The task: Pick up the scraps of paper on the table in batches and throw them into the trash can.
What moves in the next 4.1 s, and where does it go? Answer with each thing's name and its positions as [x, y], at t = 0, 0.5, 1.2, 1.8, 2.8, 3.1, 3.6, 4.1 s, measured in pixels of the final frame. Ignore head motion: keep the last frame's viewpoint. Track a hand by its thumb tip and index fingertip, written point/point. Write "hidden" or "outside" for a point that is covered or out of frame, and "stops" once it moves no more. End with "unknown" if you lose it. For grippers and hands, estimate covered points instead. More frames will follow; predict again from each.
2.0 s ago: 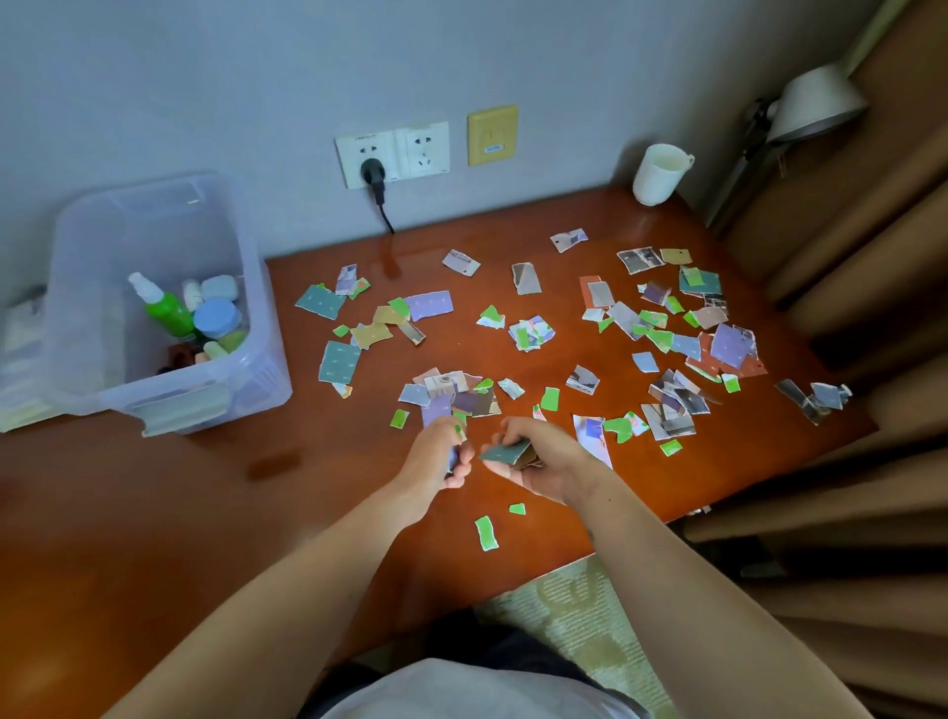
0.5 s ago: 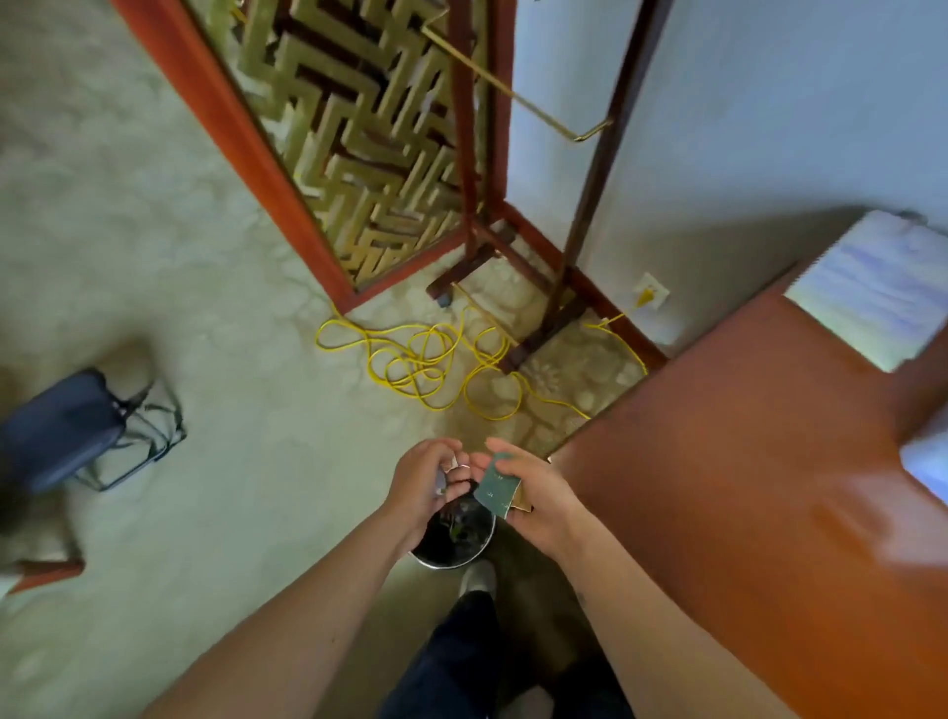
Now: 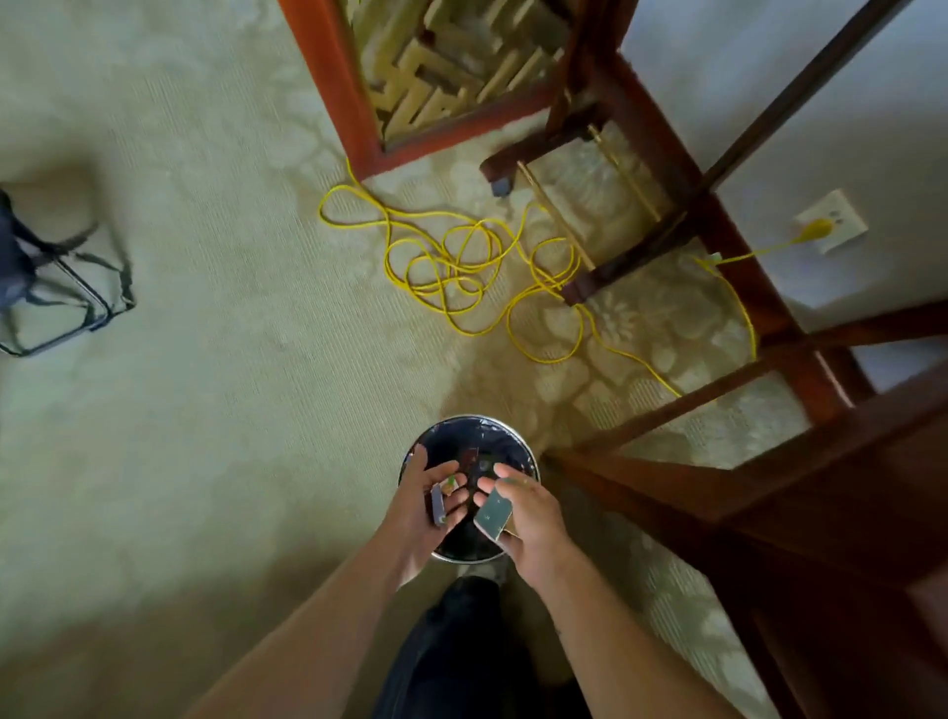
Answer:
bunch of paper scraps with teal piece: [493, 514] [473, 473] hidden hidden hidden hidden hidden hidden
left hand: [427, 448]/[464, 465] [425, 449]/[444, 463] [621, 521]/[644, 535] unknown
right hand: [487, 487]/[487, 468] [484, 464]/[473, 478] [700, 595]/[690, 559] unknown

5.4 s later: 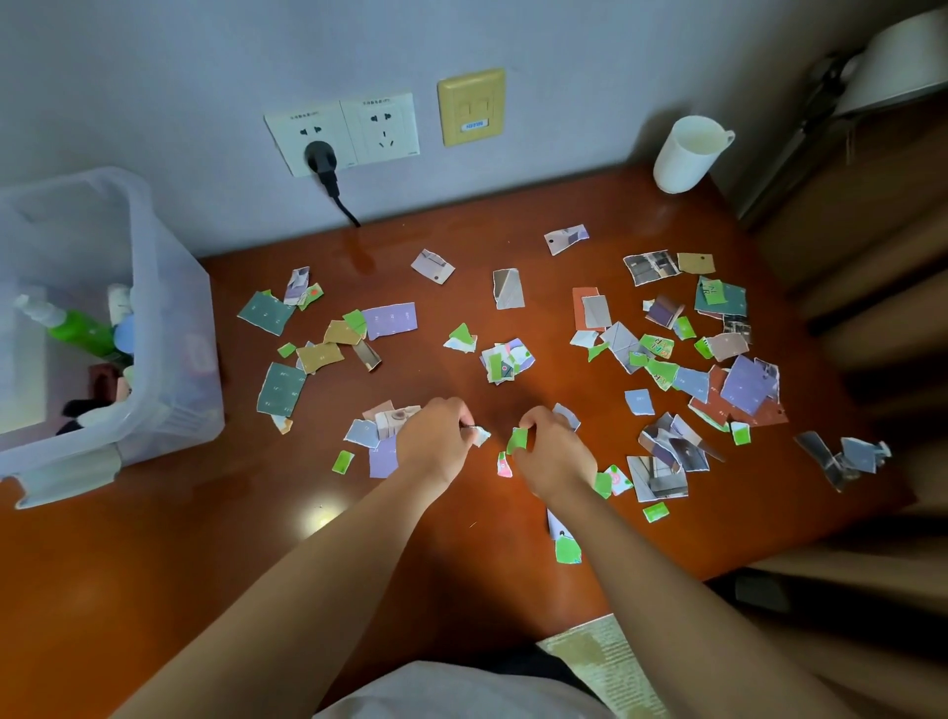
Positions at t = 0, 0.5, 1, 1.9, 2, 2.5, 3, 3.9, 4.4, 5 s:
bunch of purple and brown paper scraps: [388, 437] [388, 437] [388, 437] [388, 437] [388, 437] [388, 437] [428, 443] [434, 445] [393, 429] [373, 443]
left hand: [471, 418]/[468, 417] [459, 432]/[476, 424] [481, 414]/[480, 434] [443, 423]/[435, 398] [441, 423]/[431, 398] [443, 432]/[430, 425] [444, 436]/[430, 431] [417, 410]/[411, 427] [402, 404]/[407, 410] [396, 403]/[399, 411]
right hand: [521, 447]/[526, 419] [521, 444]/[529, 420] [519, 436]/[523, 433] [506, 459]/[502, 458] [493, 456]/[494, 460] [482, 427]/[471, 431] [448, 431]/[446, 438] [464, 430]/[477, 436] [467, 441]/[458, 439] [474, 446]/[469, 440]

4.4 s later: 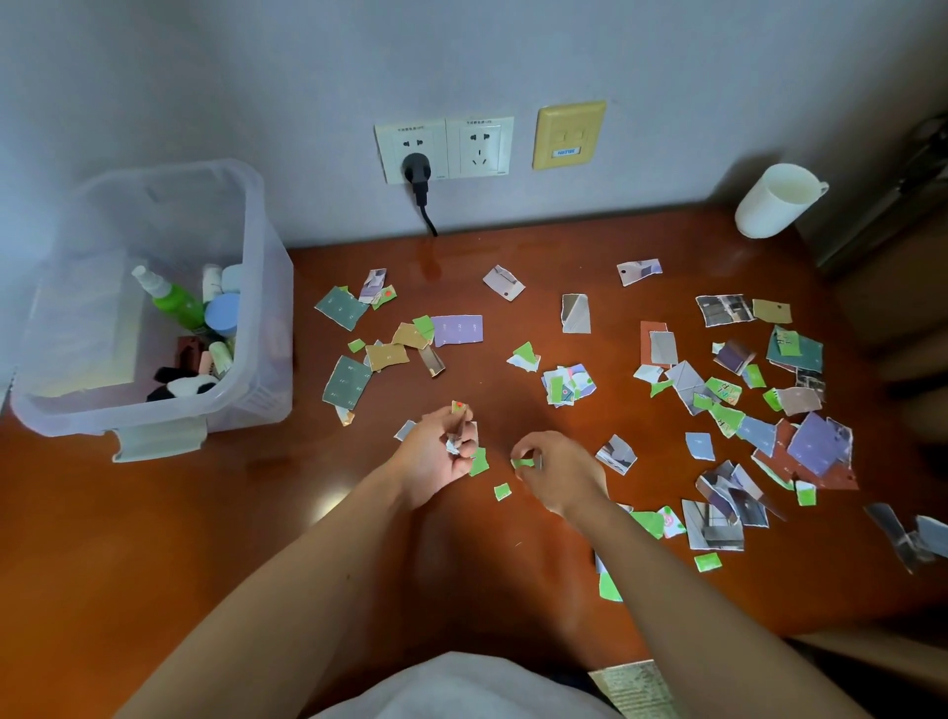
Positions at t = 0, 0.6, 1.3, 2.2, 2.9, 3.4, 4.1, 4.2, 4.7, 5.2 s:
bunch of purple and brown paper scraps: [452, 437] [433, 448] [470, 449] [449, 455] [448, 434] [445, 428] [450, 429] [451, 430] [459, 434] [437, 433]
left hand: [463, 414]/[470, 420] [460, 412]/[464, 421] [481, 457]/[488, 440] [461, 427]/[456, 434] [412, 455]/[430, 429] [448, 454]/[424, 400] [445, 456]/[430, 435] [448, 455]/[427, 420] [448, 453]/[442, 438] [428, 399]/[431, 408]
right hand: [520, 459]/[511, 456] [530, 465]/[527, 459] [505, 491]/[502, 498] [505, 491]/[503, 494] [516, 457]/[513, 455] [457, 412]/[478, 399] [468, 427]/[474, 404] [465, 423]/[472, 383] [472, 437]/[476, 416] [469, 399]/[471, 412]

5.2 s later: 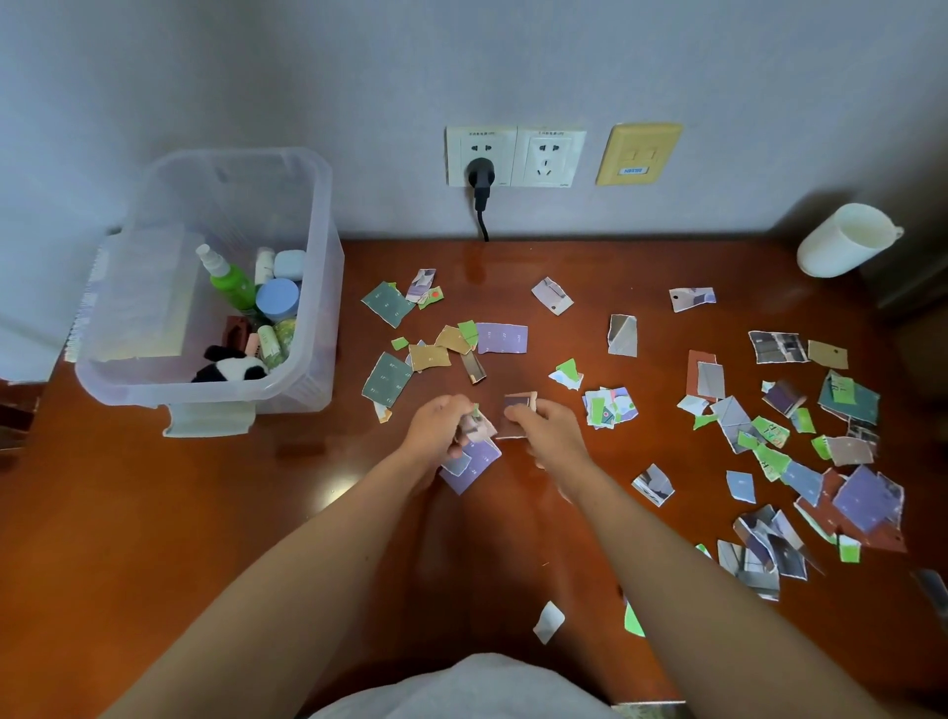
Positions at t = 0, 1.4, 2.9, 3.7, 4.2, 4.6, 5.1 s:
bunch of purple and brown paper scraps: [474, 442] [470, 461] outside [156, 718] outside hidden hidden
left hand: [468, 407]/[471, 416] [457, 452]/[441, 451] outside outside/[142, 711] outside outside outside
right hand: [510, 411]/[511, 425] [490, 462]/[496, 452] outside [178, 701]/[173, 704] [138, 705]/[140, 696] outside outside

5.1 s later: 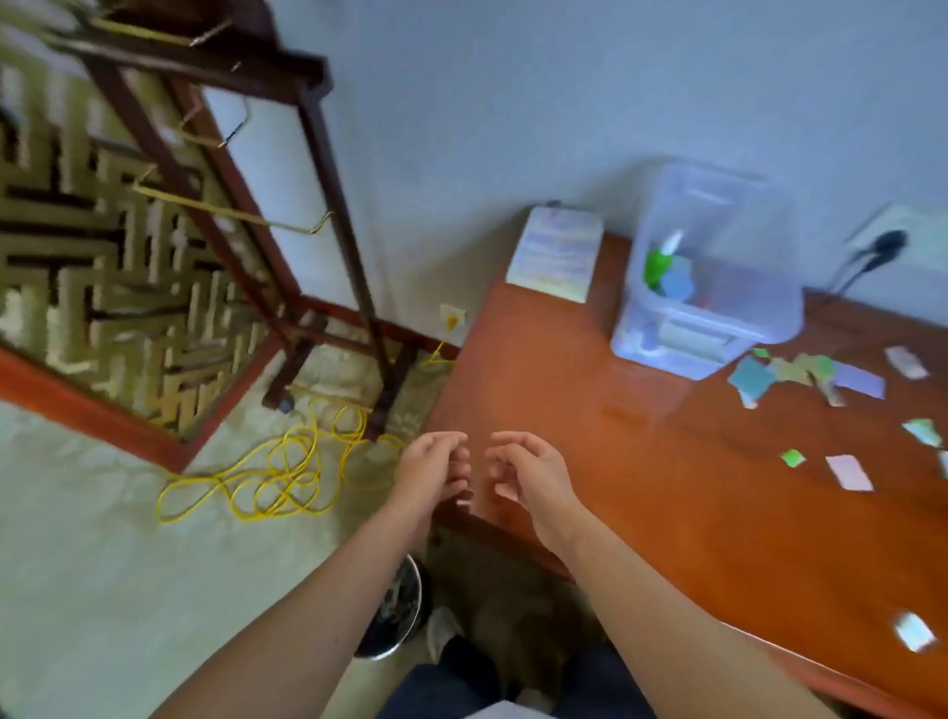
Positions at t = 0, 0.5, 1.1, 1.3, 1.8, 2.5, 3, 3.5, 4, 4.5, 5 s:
left hand: [456, 441]/[467, 439] [738, 443]/[734, 444] [922, 592]/[935, 593] [909, 605]/[933, 610] [930, 595]/outside outside outside outside outside outside outside
right hand: [499, 454]/[487, 443] [785, 481]/[774, 465] [932, 628]/[944, 610] [911, 640]/[936, 623] [934, 613]/[941, 621] outside outside outside outside outside outside

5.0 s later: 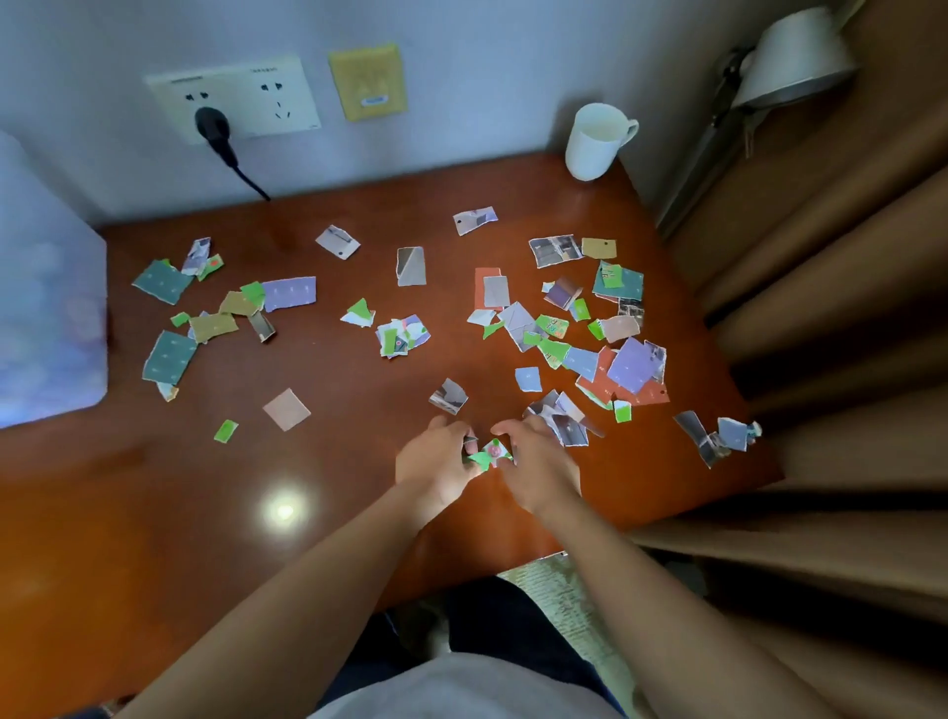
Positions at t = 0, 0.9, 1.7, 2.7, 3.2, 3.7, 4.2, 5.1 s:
long lilac paper scrap: hidden [424, 487] [339, 527] [371, 532] [388, 535] hidden hidden hidden
bunch of green and white paper scraps: [489, 454] [440, 438] hidden hidden hidden hidden hidden hidden
small green paper scrap: [531, 484] [531, 484] [531, 484] [531, 484] [531, 482] [531, 480] [576, 466] hidden
left hand: [481, 457]/[470, 446] [434, 463]/[439, 445] [369, 473]/[377, 478] [325, 565]/[314, 560] [406, 506]/[418, 490] [503, 456]/[505, 445] [544, 462]/[522, 421] [523, 434]/[524, 427]
right hand: [501, 453]/[495, 423] [481, 435]/[482, 444] [436, 474]/[422, 469] [356, 531]/[341, 540] [503, 492]/[511, 480] [524, 478]/[534, 471] [569, 451]/[569, 449] [560, 433]/[580, 406]

